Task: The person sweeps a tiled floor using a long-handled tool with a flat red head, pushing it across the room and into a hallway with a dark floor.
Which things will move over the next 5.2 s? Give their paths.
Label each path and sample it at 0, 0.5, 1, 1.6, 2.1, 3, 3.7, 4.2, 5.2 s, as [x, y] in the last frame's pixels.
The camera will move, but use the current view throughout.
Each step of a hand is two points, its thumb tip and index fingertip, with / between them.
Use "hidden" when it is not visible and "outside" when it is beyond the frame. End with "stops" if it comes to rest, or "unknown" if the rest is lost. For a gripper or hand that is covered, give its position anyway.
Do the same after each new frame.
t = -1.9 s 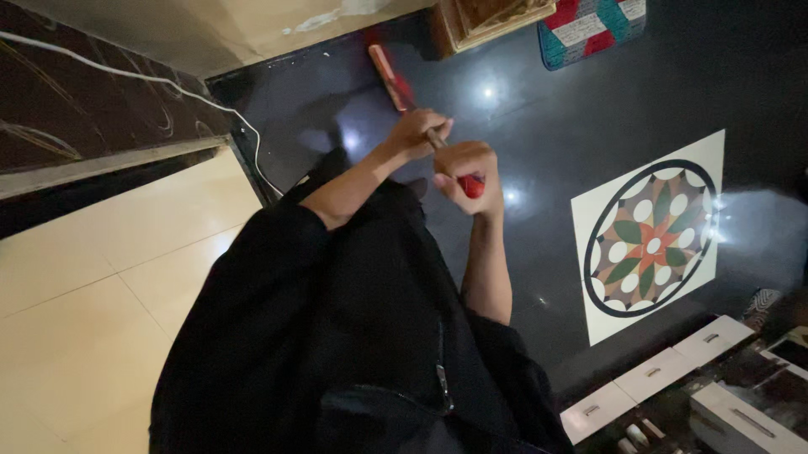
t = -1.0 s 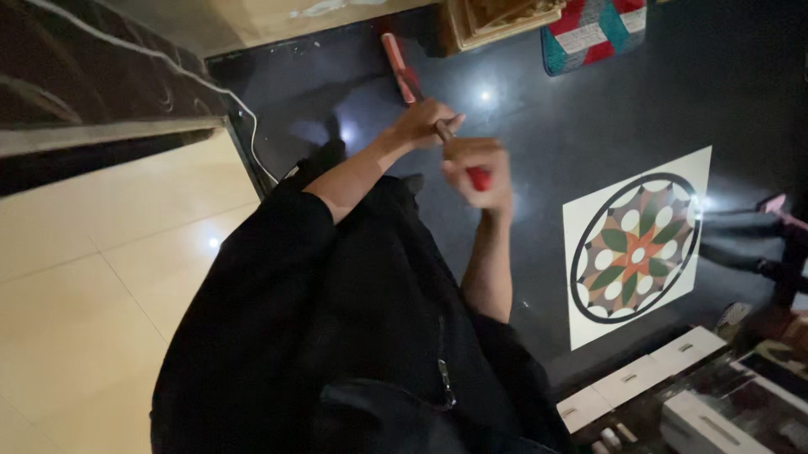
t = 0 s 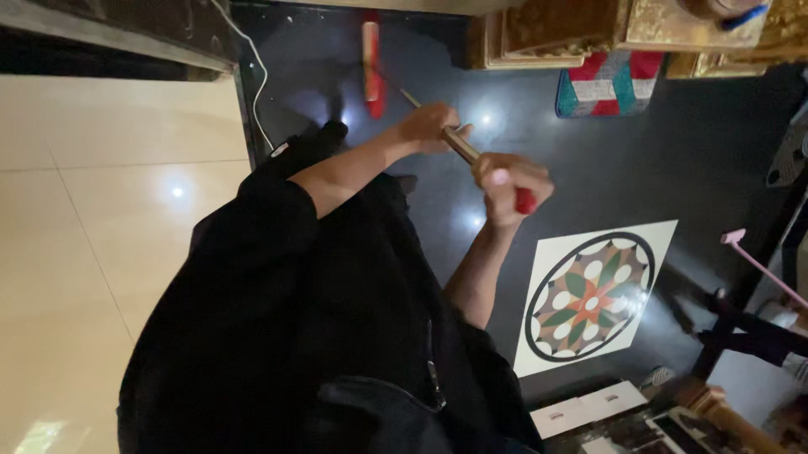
red broom with metal handle: [413, 101] [412, 119] [365, 101] [392, 100] [362, 107] [410, 107] [481, 138] [454, 123] [373, 240]
left hand: [468, 132]/[442, 138] [484, 161]/[448, 164] [437, 124]/[412, 131] [459, 145]/[438, 143] [439, 153]/[420, 146] [463, 150]/[432, 145] [486, 187]/[463, 181] [452, 159]/[432, 150] [366, 260]/[347, 242]
right hand: [494, 172]/[491, 191] [537, 228]/[528, 232] [484, 154]/[483, 184] [491, 161]/[488, 172] [547, 168]/[519, 191] [459, 195]/[483, 207] [467, 258]/[462, 262] [406, 209]/[423, 211] [350, 388]/[343, 371]

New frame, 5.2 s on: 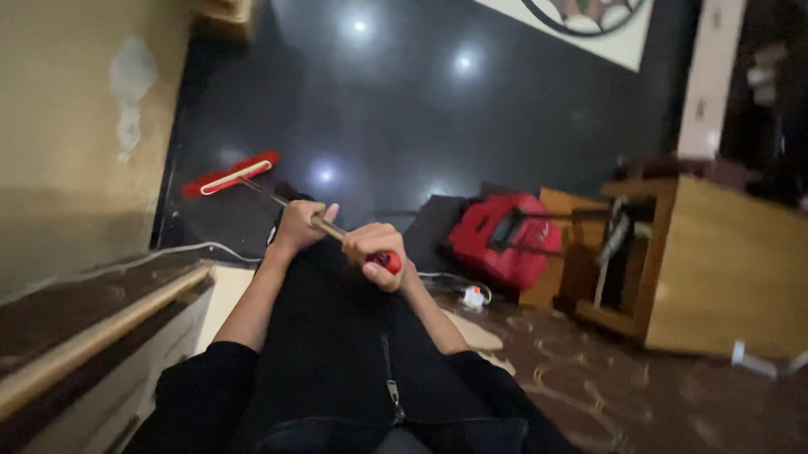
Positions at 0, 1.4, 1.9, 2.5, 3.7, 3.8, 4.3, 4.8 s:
red broom with metal handle: [278, 199] [360, 150] [379, 152] [502, 147] [621, 120] [613, 119] [545, 135] [397, 144]
left hand: [337, 208]/[315, 221] [353, 206]/[359, 203] [357, 217]/[360, 202] [478, 196]/[467, 191] [592, 168]/[576, 160] [588, 171]/[568, 162] [541, 187]/[514, 181] [417, 179]/[405, 174]
right hand: [367, 268]/[369, 267] [351, 156]/[352, 168] [368, 181]/[366, 193] [457, 180]/[462, 197] [649, 120]/[639, 126] [649, 121]/[635, 128] [615, 157]/[589, 169] [502, 128]/[479, 145]

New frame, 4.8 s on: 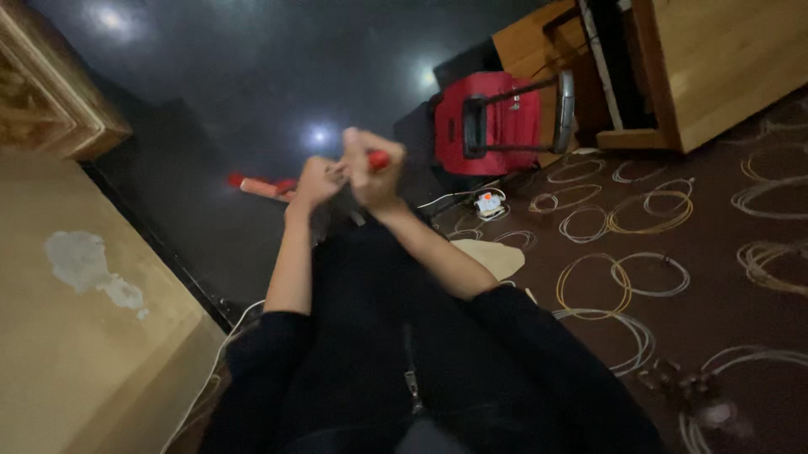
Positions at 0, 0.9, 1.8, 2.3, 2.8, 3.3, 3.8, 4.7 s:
red broom with metal handle: [290, 190] [463, 4] [320, 212] [291, 347] [348, 393] [272, 382] [299, 399] outside
left hand: [348, 175]/[335, 177] [483, 55]/[459, 60] [355, 203]/[345, 210] [330, 304]/[319, 313] [390, 361]/[377, 358] [325, 330]/[315, 328] [329, 340]/[324, 345] outside
right hand: [353, 133]/[348, 162] [481, 58]/[487, 73] [340, 262]/[343, 271] [333, 376]/[342, 388] outside [315, 425]/[319, 423] [363, 418]/[365, 426] outside

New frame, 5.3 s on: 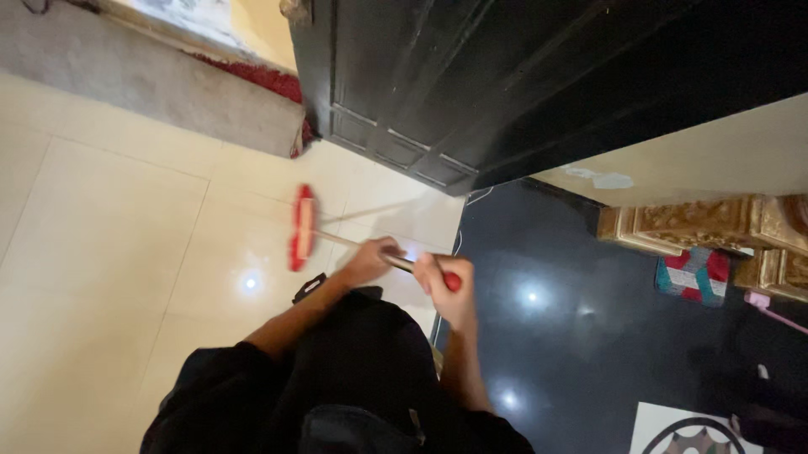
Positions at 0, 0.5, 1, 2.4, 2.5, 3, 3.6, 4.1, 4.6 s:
red broom with metal handle: [348, 242] [357, 213] [277, 213] [289, 225] [273, 223] [249, 201] [343, 201] [423, 234] [427, 224]
left hand: [395, 257]/[394, 254] [386, 245]/[387, 244] [231, 192]/[245, 210] [290, 253]/[305, 248] [292, 259]/[304, 254] [282, 249]/[294, 236] [356, 251]/[353, 245] [404, 268]/[400, 261] [402, 258]/[401, 249]
right hand: [425, 254]/[430, 286] [341, 224]/[342, 233] [151, 214]/[184, 223] [122, 274]/[166, 270] [113, 315]/[162, 287] [174, 245]/[197, 262] [321, 238]/[329, 258] [352, 258]/[372, 274] [377, 230]/[380, 244]

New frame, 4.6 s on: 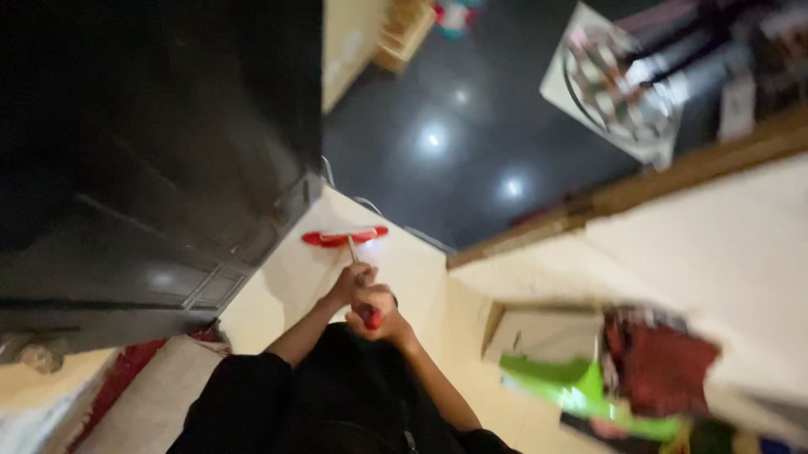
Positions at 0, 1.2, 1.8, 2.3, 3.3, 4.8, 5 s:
red broom with metal handle: [353, 256] outside outside outside [445, 362] outside outside
left hand: [378, 283]/[368, 281] outside outside outside [454, 392]/[451, 380] outside outside
right hand: [350, 314]/[364, 314] outside outside outside [467, 443]/outside outside outside

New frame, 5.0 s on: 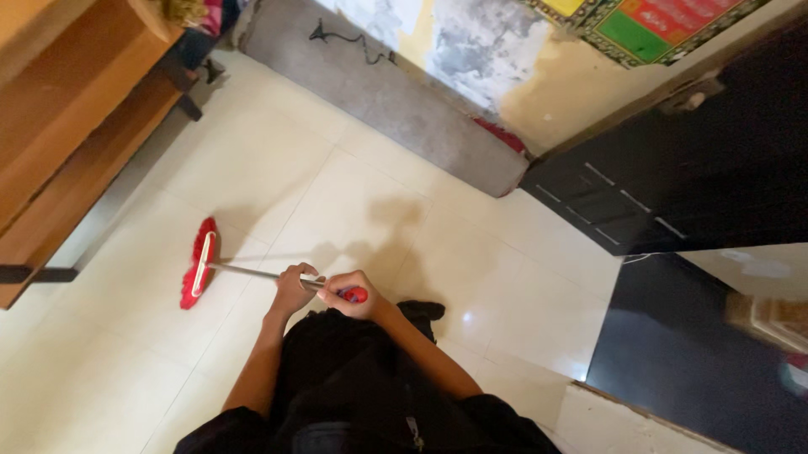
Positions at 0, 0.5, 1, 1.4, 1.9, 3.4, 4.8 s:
red broom with metal handle: [268, 275] [431, 235] [568, 231] [592, 209] [601, 180] [629, 214] [701, 272]
left hand: [325, 285]/[315, 277] [456, 269]/[454, 262] [552, 278]/[554, 274] [567, 261]/[564, 259] [567, 220]/[557, 219] [590, 259]/[580, 237] [659, 296]/[660, 290]
right hand: [322, 296]/[331, 305] [472, 259]/[486, 274] [551, 241]/[556, 243] [581, 206]/[585, 206] [619, 138]/[619, 146] [641, 202]/[630, 208] [673, 270]/[680, 273]

